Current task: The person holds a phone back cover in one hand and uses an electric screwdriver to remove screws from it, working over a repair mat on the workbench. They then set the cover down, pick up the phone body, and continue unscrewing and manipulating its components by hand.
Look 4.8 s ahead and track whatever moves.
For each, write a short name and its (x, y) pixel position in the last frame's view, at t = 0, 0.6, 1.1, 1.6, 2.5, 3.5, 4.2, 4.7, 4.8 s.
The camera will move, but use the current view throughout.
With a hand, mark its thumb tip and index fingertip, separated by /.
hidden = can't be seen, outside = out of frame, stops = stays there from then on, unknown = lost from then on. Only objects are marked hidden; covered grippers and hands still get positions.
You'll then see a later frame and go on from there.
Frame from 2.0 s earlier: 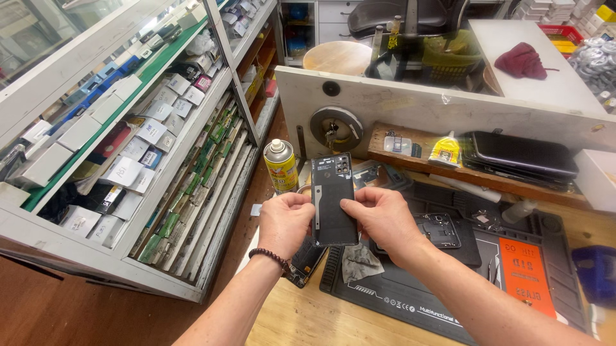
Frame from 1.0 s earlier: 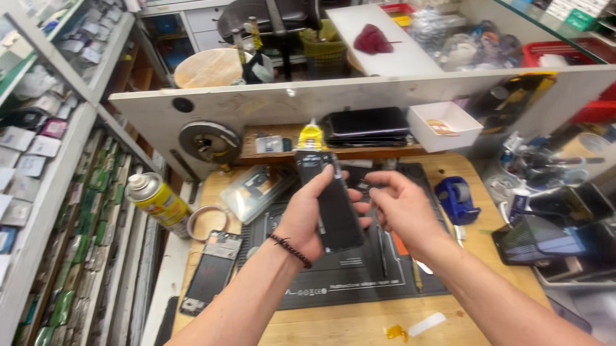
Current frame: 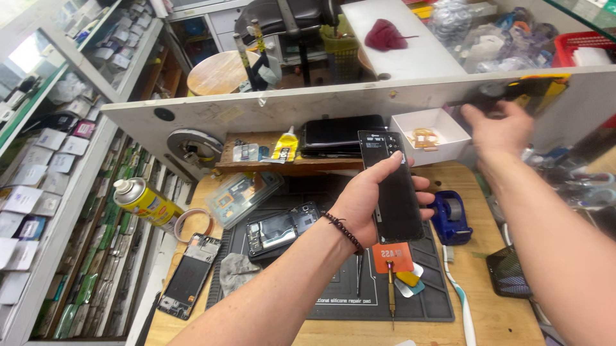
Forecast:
black phone back cover: (391, 185) (194, 239) (61, 252) (72, 242) (62, 236) (60, 230) (63, 229) (61, 225) (60, 225)
black electric screwdriver: (481, 100) (385, 90) (159, 270) (180, 295) (184, 319) (190, 309) (185, 309) stops
left hand: (395, 154)/(413, 164) (138, 207)/(206, 205) outside/(61, 227) outside/(76, 219) outside/(71, 213) outside/(71, 210) outside/(74, 208) stops
right hand: (465, 107)/(483, 104) (401, 69)/(393, 75) (161, 251)/(161, 268) (143, 280)/(160, 297) (120, 310)/(120, 290) (132, 293)/(127, 277) (124, 293)/(121, 275) stops

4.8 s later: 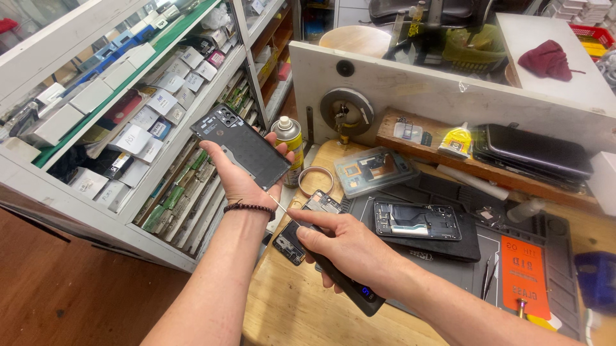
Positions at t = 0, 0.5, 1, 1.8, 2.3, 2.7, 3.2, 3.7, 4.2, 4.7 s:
black phone back cover: (241, 146) (239, 148) (248, 150) (255, 153) (270, 162) (272, 161) (302, 140) (323, 145) (326, 145) (335, 146)
black electric screwdriver: (340, 270) (338, 271) (341, 262) (347, 268) (362, 253) (366, 252) (388, 253) (410, 260) (418, 259) (416, 269)
left hand: (198, 143)/(254, 133) (195, 146)/(258, 137) (204, 143)/(259, 136) (215, 141)/(269, 140) (235, 148)/(284, 151) (237, 152)/(287, 152) (267, 125)/(316, 127) (293, 126)/(339, 136) (299, 119)/(343, 137) (311, 114)/(351, 143)
right hand: (300, 233)/(288, 213) (299, 235)/(289, 213) (303, 237)/(294, 210) (310, 238)/(300, 223) (333, 217)/(315, 212) (333, 224)/(317, 206) (361, 211)/(346, 191) (386, 219)/(373, 196) (387, 225)/(374, 198) (390, 232)/(379, 205)

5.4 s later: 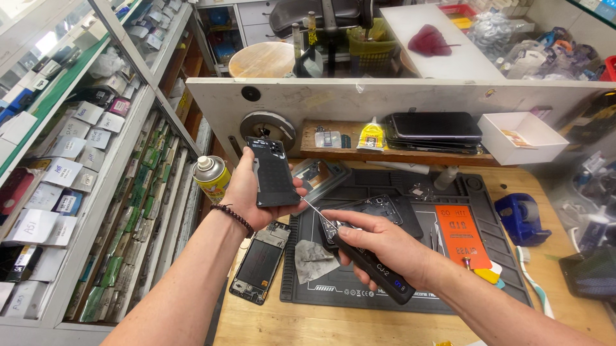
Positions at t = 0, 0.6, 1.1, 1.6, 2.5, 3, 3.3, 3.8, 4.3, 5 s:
black phone back cover: (273, 173) (282, 174) (279, 182) (285, 201) (272, 180) (270, 175) (271, 176) (274, 181) (282, 179) (293, 171)
black electric screwdriver: (373, 266) (379, 260) (378, 266) (390, 261) (375, 264) (376, 261) (375, 260) (368, 262) (362, 267) (357, 274)
left hand: (244, 146)/(289, 167) (261, 140)/(301, 171) (256, 154)/(299, 180) (265, 174)/(303, 201) (244, 156)/(286, 172) (243, 149)/(282, 167) (246, 151)/(283, 168) (244, 156)/(288, 173) (252, 157)/(295, 169) (263, 152)/(314, 158)
right hand: (342, 230)/(324, 213) (346, 231)/(325, 215) (344, 235)/(326, 219) (355, 236)/(335, 218) (340, 241)/(325, 218) (339, 240)/(324, 219) (336, 241)/(321, 218) (333, 238)/(318, 214) (327, 248)/(307, 222) (324, 245)/(304, 222)

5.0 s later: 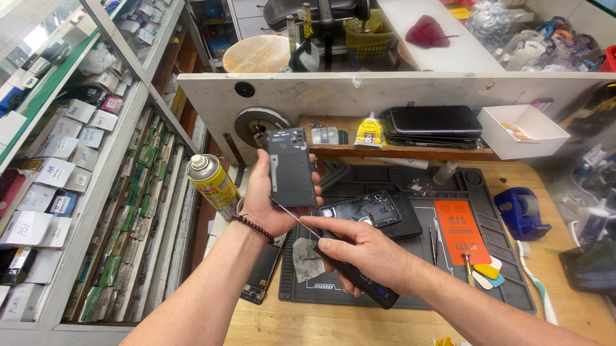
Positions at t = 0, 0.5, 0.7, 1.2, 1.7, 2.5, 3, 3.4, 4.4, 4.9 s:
black phone back cover: (291, 168) (301, 176) (296, 188) (299, 203) (305, 198) (305, 201) (301, 194) (298, 199) stops
black electric screwdriver: (357, 272) (358, 259) (359, 269) (362, 271) (348, 263) (331, 254) (327, 251) (331, 250) stops
left hand: (259, 148)/(311, 154) (278, 155)/(319, 166) (275, 167)/(311, 179) (282, 191)/(309, 195) (280, 215)/(293, 203) (268, 199)/(279, 193) (260, 202)/(268, 192) (259, 207)/(271, 195) (263, 208)/(271, 200) (264, 203)/(270, 198)
right hand: (323, 243)/(303, 220) (322, 239)/(301, 215) (318, 250)/(294, 227) (326, 244)/(304, 225) (315, 234)/(291, 228) (297, 224)/(284, 207) (296, 218)/(281, 202) (294, 231)/(278, 213) stops

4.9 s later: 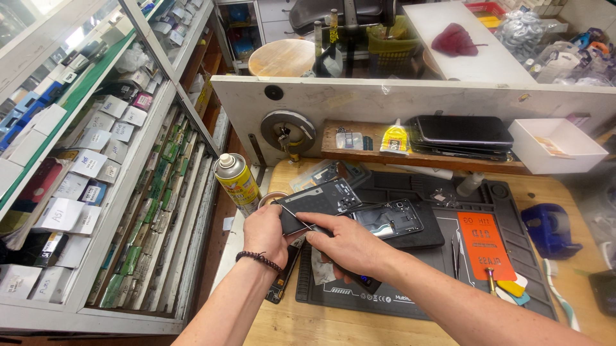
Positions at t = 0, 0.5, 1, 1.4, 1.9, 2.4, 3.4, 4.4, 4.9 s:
black phone back cover: (318, 205) (316, 203) (314, 202) (315, 201) (315, 202) (312, 192) (321, 256) (306, 254) (306, 254)
black electric screwdriver: (345, 261) (344, 262) (340, 263) (346, 263) (343, 264) (344, 260) (404, 257) (353, 252) (351, 252)
left hand: (280, 206)/(286, 201) (279, 208)/(286, 203) (277, 208)/(283, 199) (276, 209)/(283, 202) (272, 209)/(276, 207) (279, 206)/(275, 199) (318, 256)/(312, 249) (314, 178)/(317, 180) (313, 183)/(318, 184)
right hand: (311, 238)/(298, 215) (310, 239)/(297, 217) (309, 241)/(294, 219) (314, 242)/(298, 221) (310, 241)/(297, 219) (311, 233)/(296, 212) (382, 216)/(362, 209) (329, 209)/(323, 214) (321, 214)/(320, 218)

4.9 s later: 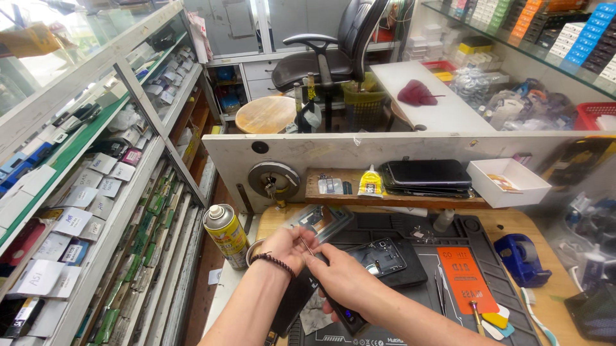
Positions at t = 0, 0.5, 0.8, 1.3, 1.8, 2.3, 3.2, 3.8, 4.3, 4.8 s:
black phone back cover: (295, 298) (295, 298) (295, 298) (295, 298) (295, 298) (295, 298) (291, 285) (289, 240) (282, 239) (263, 223)
black electric screwdriver: (338, 293) (334, 285) (328, 281) (325, 298) (357, 306) (342, 304) (356, 292) (347, 278) (345, 296) (359, 303)
left hand: (299, 228)/(304, 228) (295, 214)/(300, 216) (291, 219)/(294, 219) (282, 221)/(286, 221) (259, 253)/(262, 257) (225, 290)/(219, 289) (289, 292)/(280, 287) (290, 245)/(292, 242) (280, 236)/(295, 228) (240, 201)/(273, 210)
right hand: (306, 258)/(306, 261) (313, 243)/(309, 254) (316, 243)/(304, 256) (296, 258)/(297, 262) (333, 265)/(326, 278) (318, 267)/(311, 280) (330, 255)/(324, 265) (327, 239)/(316, 236) (318, 261)/(308, 246) (326, 276)/(311, 255)

